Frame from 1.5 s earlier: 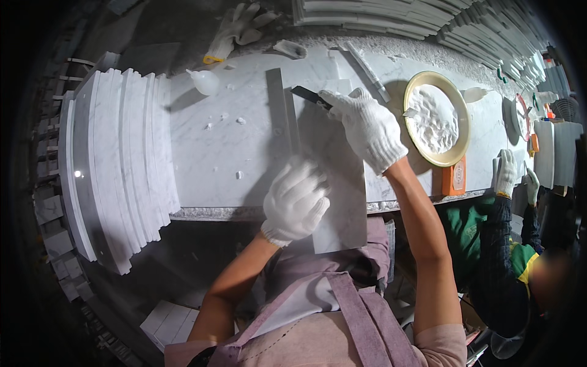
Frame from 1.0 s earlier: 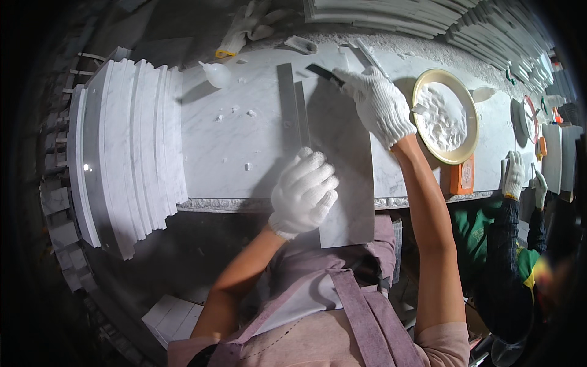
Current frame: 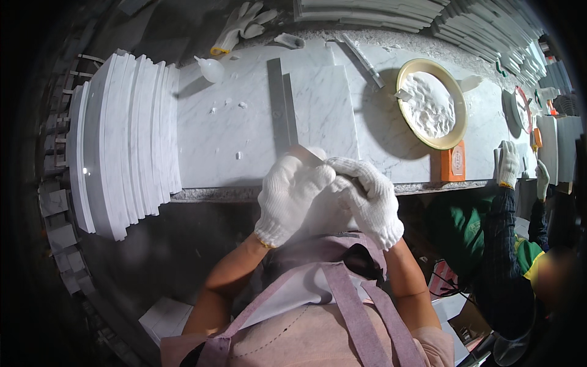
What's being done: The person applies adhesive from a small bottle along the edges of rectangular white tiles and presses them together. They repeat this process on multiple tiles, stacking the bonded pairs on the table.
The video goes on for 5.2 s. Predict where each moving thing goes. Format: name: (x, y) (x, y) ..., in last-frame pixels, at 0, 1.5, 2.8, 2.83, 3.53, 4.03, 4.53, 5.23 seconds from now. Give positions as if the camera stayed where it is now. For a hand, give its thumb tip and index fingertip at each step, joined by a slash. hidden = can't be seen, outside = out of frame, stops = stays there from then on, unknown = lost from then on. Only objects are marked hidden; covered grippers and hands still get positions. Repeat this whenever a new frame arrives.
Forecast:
flat metal scraper blade: (310, 155) (303, 113) (299, 116) (299, 115) (296, 116) (295, 116) (287, 138) (296, 135)
left hand: (331, 171)/(320, 168) (323, 198)/(323, 183) (319, 193)/(322, 183) (319, 194)/(322, 183) (322, 191)/(326, 174) (321, 190)/(324, 176) (321, 192)/(325, 181) (321, 193)/(325, 181)
right hand: (336, 184)/(332, 167) (332, 135)/(318, 113) (324, 139)/(312, 116) (324, 139)/(312, 116) (319, 141)/(309, 117) (319, 136)/(307, 115) (319, 150)/(303, 132) (335, 146)/(316, 129)

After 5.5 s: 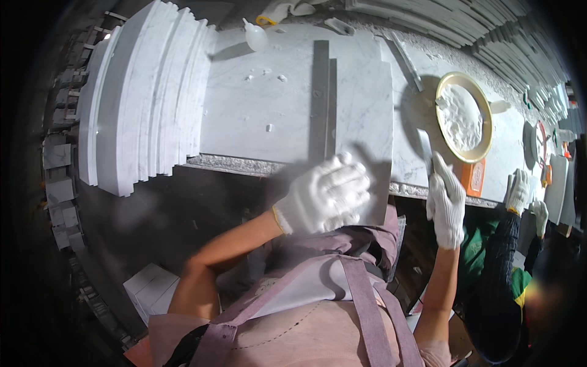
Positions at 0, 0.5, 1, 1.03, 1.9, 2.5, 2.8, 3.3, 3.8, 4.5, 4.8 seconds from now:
flat metal scraper blade: (426, 150) (419, 146) (362, 125) (366, 127) (360, 152) (369, 143) (370, 139) (369, 139) (367, 139) (361, 147) (361, 147)
flat metal scraper blade: (442, 102) (442, 102) (442, 102) (442, 102) (384, 150) (353, 148) (358, 143) (346, 145) (349, 147) (372, 136) (368, 132)
left hand: (347, 189)/(352, 176) (387, 192)/(383, 165) (368, 160)/(366, 163) (368, 162)/(366, 166) (353, 170)/(351, 171) (349, 167)/(344, 166) (347, 167)/(341, 164) (350, 163)/(347, 162) (348, 166)/(342, 164) (352, 165)/(347, 162) (352, 164)/(348, 163)
right hand: (431, 175)/(428, 157) (406, 184)/(418, 159) (435, 157)/(442, 139) (439, 148)/(449, 131) (395, 168)/(404, 152) (373, 184)/(362, 159) (377, 178)/(369, 150) (371, 180)/(362, 153) (379, 174)/(371, 147) (371, 173)/(371, 145) (372, 172)/(373, 142)

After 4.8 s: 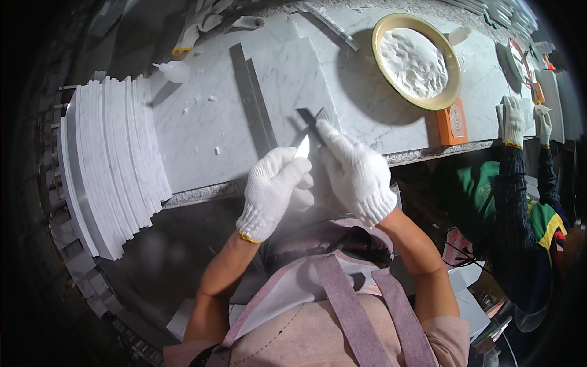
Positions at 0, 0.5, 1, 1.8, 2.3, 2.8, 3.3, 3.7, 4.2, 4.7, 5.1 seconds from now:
flat metal scraper blade: (308, 138) (309, 138) (314, 132) (317, 140) (318, 139) hidden hidden hidden (384, 53) stops
flat metal scraper blade: (309, 119) (317, 111) (336, 106) (324, 133) (323, 147) (350, 127) (376, 116) (418, 153) (430, 153) (408, 175) (413, 169)
left hand: (303, 160)/(303, 158) (303, 159)/(302, 157) (289, 157)/(289, 137) (286, 164)/(291, 144) (286, 164)/(288, 145) (280, 149)/(274, 135) (316, 131)/(313, 117) (380, 57)/(367, 48) (351, 173)/(359, 131) (283, 82)/(285, 70) (306, 112)/(301, 91)
right hand: (328, 160)/(317, 129) (331, 150)/(324, 121) (344, 148)/(337, 118) (339, 169)/(331, 139) (348, 170)/(337, 142) (357, 157)/(366, 126) (381, 149)/(397, 109) (418, 181)/(431, 155) (428, 178)/(440, 158) (405, 195)/(411, 173) (397, 189)/(392, 184)

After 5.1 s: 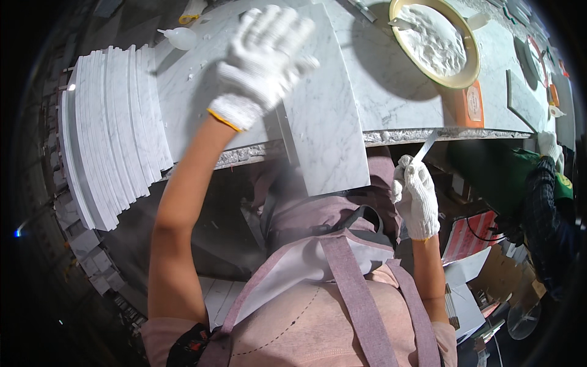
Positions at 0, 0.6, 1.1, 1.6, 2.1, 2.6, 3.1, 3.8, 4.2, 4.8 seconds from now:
flat metal scraper blade: (426, 148) (436, 143) (429, 147) (424, 144) (420, 128) (414, 118) (407, 124) (377, 175) (373, 169) (372, 170)
folded gray sandpaper piece: outside outside outside outside outside outside outside outside outside (246, 9)
left hand: (317, 77)/(313, 55) (315, 51)/(310, 23) (367, 243)/(380, 212) (300, 124)/(296, 93) (304, 61)/(299, 35) (287, 123)/(276, 101) (303, 109)/(296, 78) (259, 83)/(252, 63) outside outside
right hand: (409, 167)/(403, 161) (418, 162)/(412, 158) (414, 164)/(408, 161) (409, 160)/(404, 154) (400, 147)/(398, 145) (395, 138)/(392, 132) (389, 144)/(383, 143) (374, 192)/(366, 189) (366, 187)/(359, 184) (366, 189)/(359, 185)

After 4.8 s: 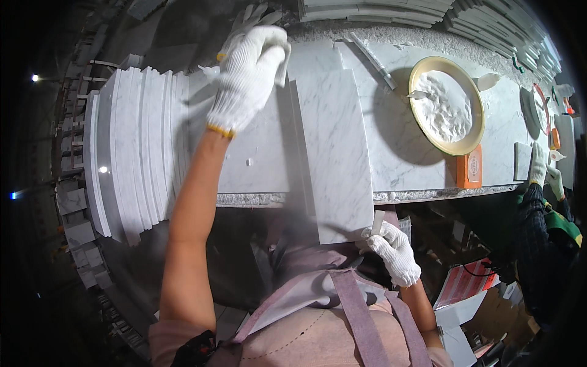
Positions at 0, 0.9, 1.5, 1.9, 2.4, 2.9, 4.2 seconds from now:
flat metal scraper blade: (377, 224) (376, 217) (375, 216) (375, 215) (368, 214) (351, 228) (345, 200)
rectangular white marble tile: (337, 155) (337, 155) (337, 155) (337, 155) (338, 156) (326, 161) (312, 161)
folded gray sandpaper piece: (283, 64) (311, 134) (309, 148) (290, 48) (282, 56) (274, 66) (274, 66)
left hand: (280, 54)/(285, 43) (306, 134)/(308, 129) (303, 145)/(305, 141) (283, 51)/(283, 51) (268, 74)/(279, 66) (295, 222)/(290, 223) (290, 246)/(284, 228)
right hand: (370, 240)/(364, 236) (368, 236)/(363, 230) (366, 234)/(361, 229) (368, 233)/(363, 230) (362, 233)/(359, 226) (341, 250)/(338, 246) (332, 231)/(325, 219)

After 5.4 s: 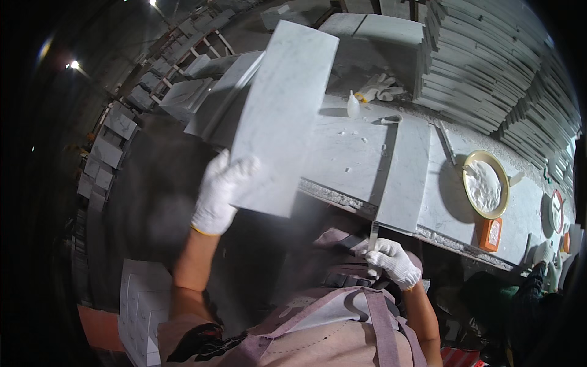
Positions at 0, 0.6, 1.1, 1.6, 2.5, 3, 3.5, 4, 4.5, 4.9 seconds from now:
flat metal scraper blade: (373, 236) (397, 233) (395, 231) (401, 242) (448, 243) (451, 242) (452, 235) (451, 232) (453, 233) (466, 245)
rectangular white marble tile: (283, 117) (215, 83) (226, 93) stops
left hand: (249, 157)/(254, 151) (190, 94)/(199, 96) (189, 98)/(194, 102) (304, 153)/(310, 132) (406, 224)/(423, 198) (412, 172)/(419, 149) (397, 233)/(417, 223) (403, 225)/(412, 220) (424, 145)/(427, 125) (397, 263)/(419, 242)
right hand: (369, 254)/(361, 253) (390, 250)/(388, 252) (389, 247)/(384, 248) (395, 255)/(386, 260) (434, 251)/(426, 255) (435, 252)/(429, 252) (439, 242)/(432, 245) (436, 240)/(430, 244) (439, 239)/(432, 243) (453, 248)/(446, 247)

